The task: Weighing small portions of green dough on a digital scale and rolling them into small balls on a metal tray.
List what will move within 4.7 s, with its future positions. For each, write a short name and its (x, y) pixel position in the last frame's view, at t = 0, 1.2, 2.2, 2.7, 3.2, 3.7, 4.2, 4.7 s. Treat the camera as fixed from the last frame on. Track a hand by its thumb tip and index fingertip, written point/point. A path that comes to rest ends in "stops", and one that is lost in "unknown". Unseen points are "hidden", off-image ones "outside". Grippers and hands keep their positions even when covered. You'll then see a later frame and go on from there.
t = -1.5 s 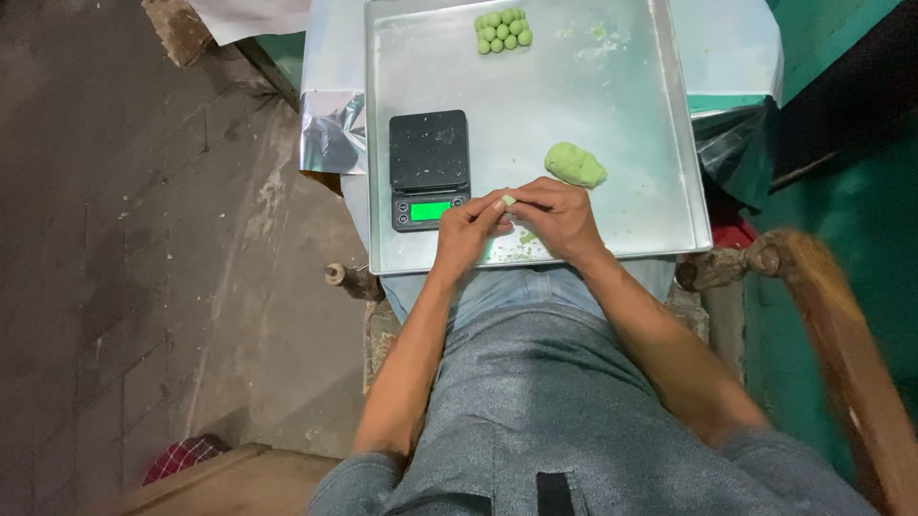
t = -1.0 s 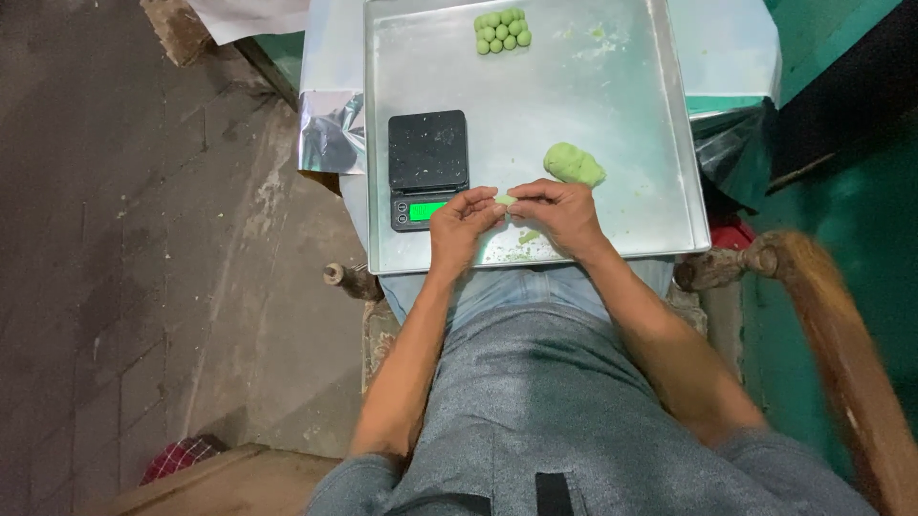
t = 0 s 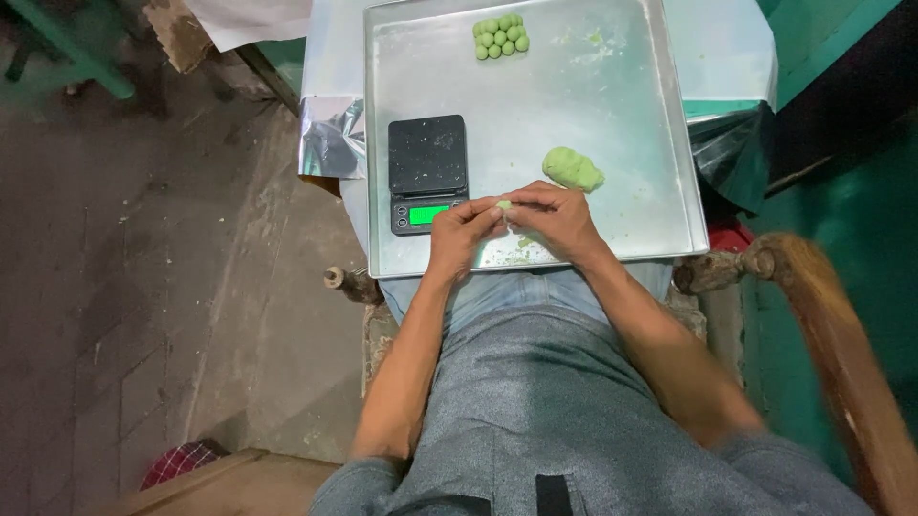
small green dough ball: (503, 206) (505, 209) (503, 210) (506, 207) (505, 209) (512, 212) (507, 213) (535, 182)
left hand: (499, 211)/(499, 200) (500, 211)/(503, 199) (494, 209)/(498, 206) (497, 209)/(508, 209) (496, 213)/(500, 208) (504, 210)/(509, 216) (504, 207)/(496, 246) (495, 201)/(507, 220)
right hand: (506, 212)/(508, 196) (509, 215)/(512, 200) (505, 218)/(508, 202) (507, 213)/(509, 198) (508, 218)/(510, 198) (501, 223)/(504, 202) (498, 224)/(496, 204) (535, 186)/(525, 169)

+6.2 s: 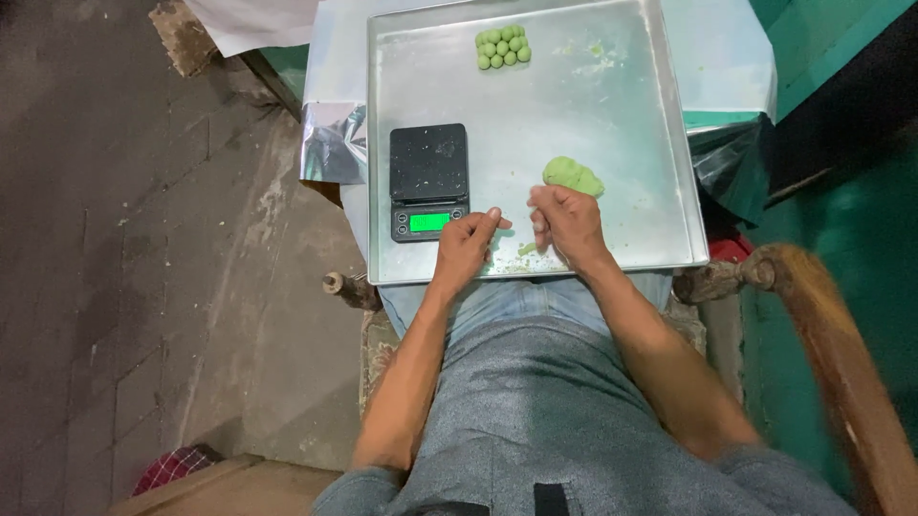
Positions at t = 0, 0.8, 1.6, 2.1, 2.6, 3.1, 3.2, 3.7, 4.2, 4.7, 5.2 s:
left hand: (497, 212)/(506, 225) (497, 213)/(506, 225) (496, 213)/(505, 225) (501, 216)/(498, 232) (512, 233)/(514, 211) (514, 232)/(504, 210) (519, 231)/(511, 204) (513, 230)/(522, 214) (515, 234)/(531, 211) (523, 242)/(521, 228) (522, 240)/(526, 224)
right hand: (535, 190)/(529, 201) (531, 194)/(526, 194) (522, 210)/(526, 196) (528, 211)/(520, 199) (518, 218)/(512, 186) (516, 224)/(513, 219) (514, 218)/(510, 221) (513, 225)/(504, 230) (516, 226)/(505, 229) (509, 231)/(503, 239) (509, 234)/(508, 234)

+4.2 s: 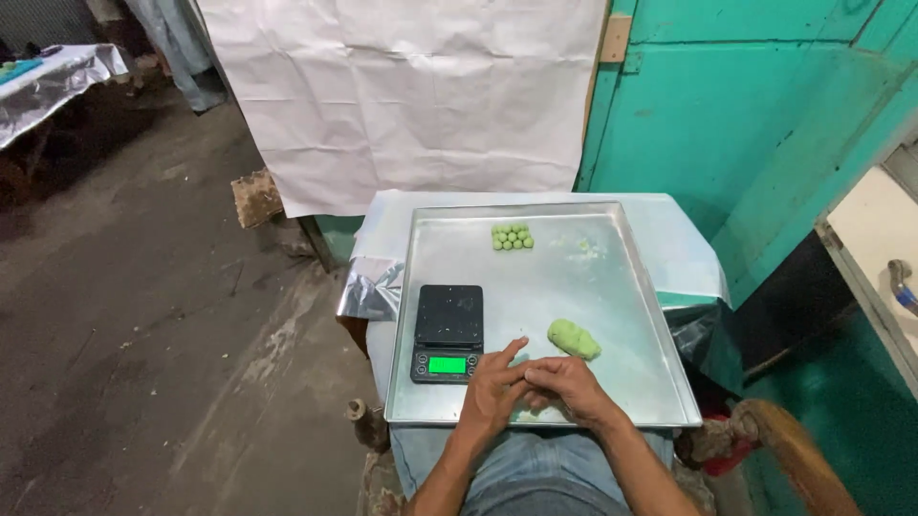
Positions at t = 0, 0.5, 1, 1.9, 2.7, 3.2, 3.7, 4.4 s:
left hand: (528, 375)/(541, 357) (534, 386)/(532, 372) (533, 382)/(536, 369) (514, 381)/(524, 351) (515, 376)/(527, 365) stops
right hand: (527, 371)/(515, 373) (520, 374)/(514, 383) (520, 378)/(518, 379) (538, 359)/(535, 349) (552, 340)/(544, 353) (559, 335)/(549, 356) (547, 349)/(542, 349) (545, 350)/(540, 343)

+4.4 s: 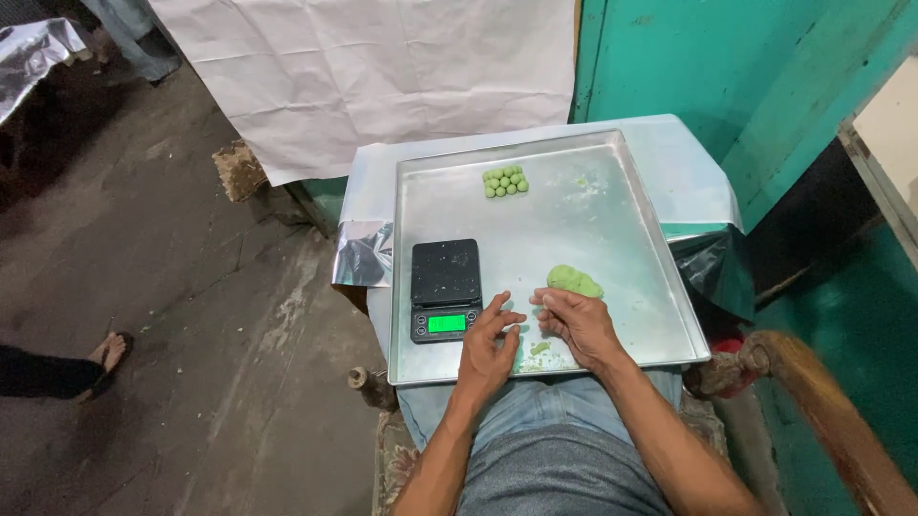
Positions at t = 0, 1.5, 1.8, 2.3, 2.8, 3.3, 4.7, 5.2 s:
right hand: (544, 300)/(539, 292) (565, 285)/(553, 296) (560, 287)/(548, 285) (551, 296)/(545, 288) stops

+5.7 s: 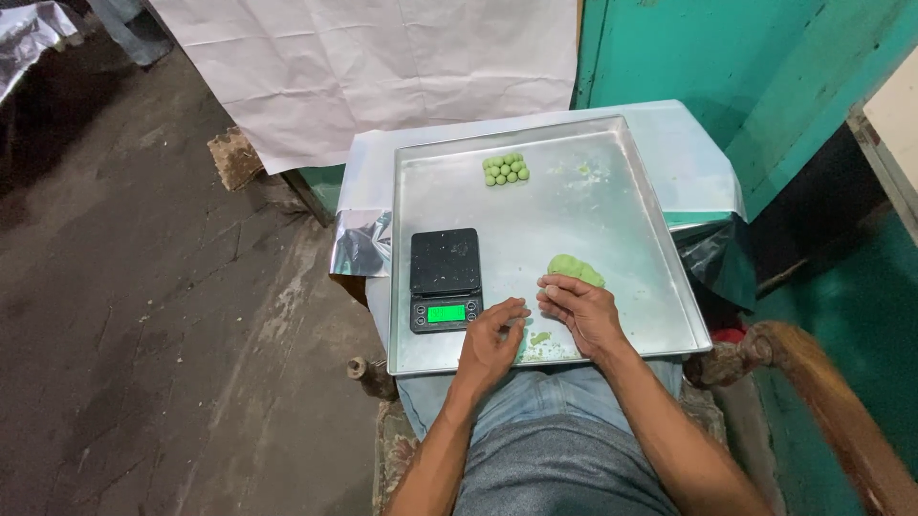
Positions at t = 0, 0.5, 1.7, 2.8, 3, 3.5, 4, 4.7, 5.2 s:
small green dough ball: (551, 290) hidden (552, 287) hidden hidden hidden (536, 220) (526, 220) (526, 220)
large lump of green dough: (575, 271) (575, 271) (575, 271) (575, 271) (575, 271) (575, 271) (575, 271) (559, 291) (538, 323)
left hand: (521, 324)/(530, 316) (521, 325)/(529, 317) (525, 328)/(530, 315) (533, 340)/(537, 327) (533, 343)/(536, 327) (533, 341)/(537, 328) (533, 344)/(535, 329) (525, 327)/(517, 299) (525, 329)/(520, 311)
right hand: (548, 290)/(547, 278) (554, 284)/(549, 277) (548, 289)/(549, 280) (553, 220)/(560, 219) (541, 236)/(544, 221) (524, 222)/(530, 215) (541, 214)/(537, 213) (559, 312)/(556, 271) (533, 340)/(526, 306)

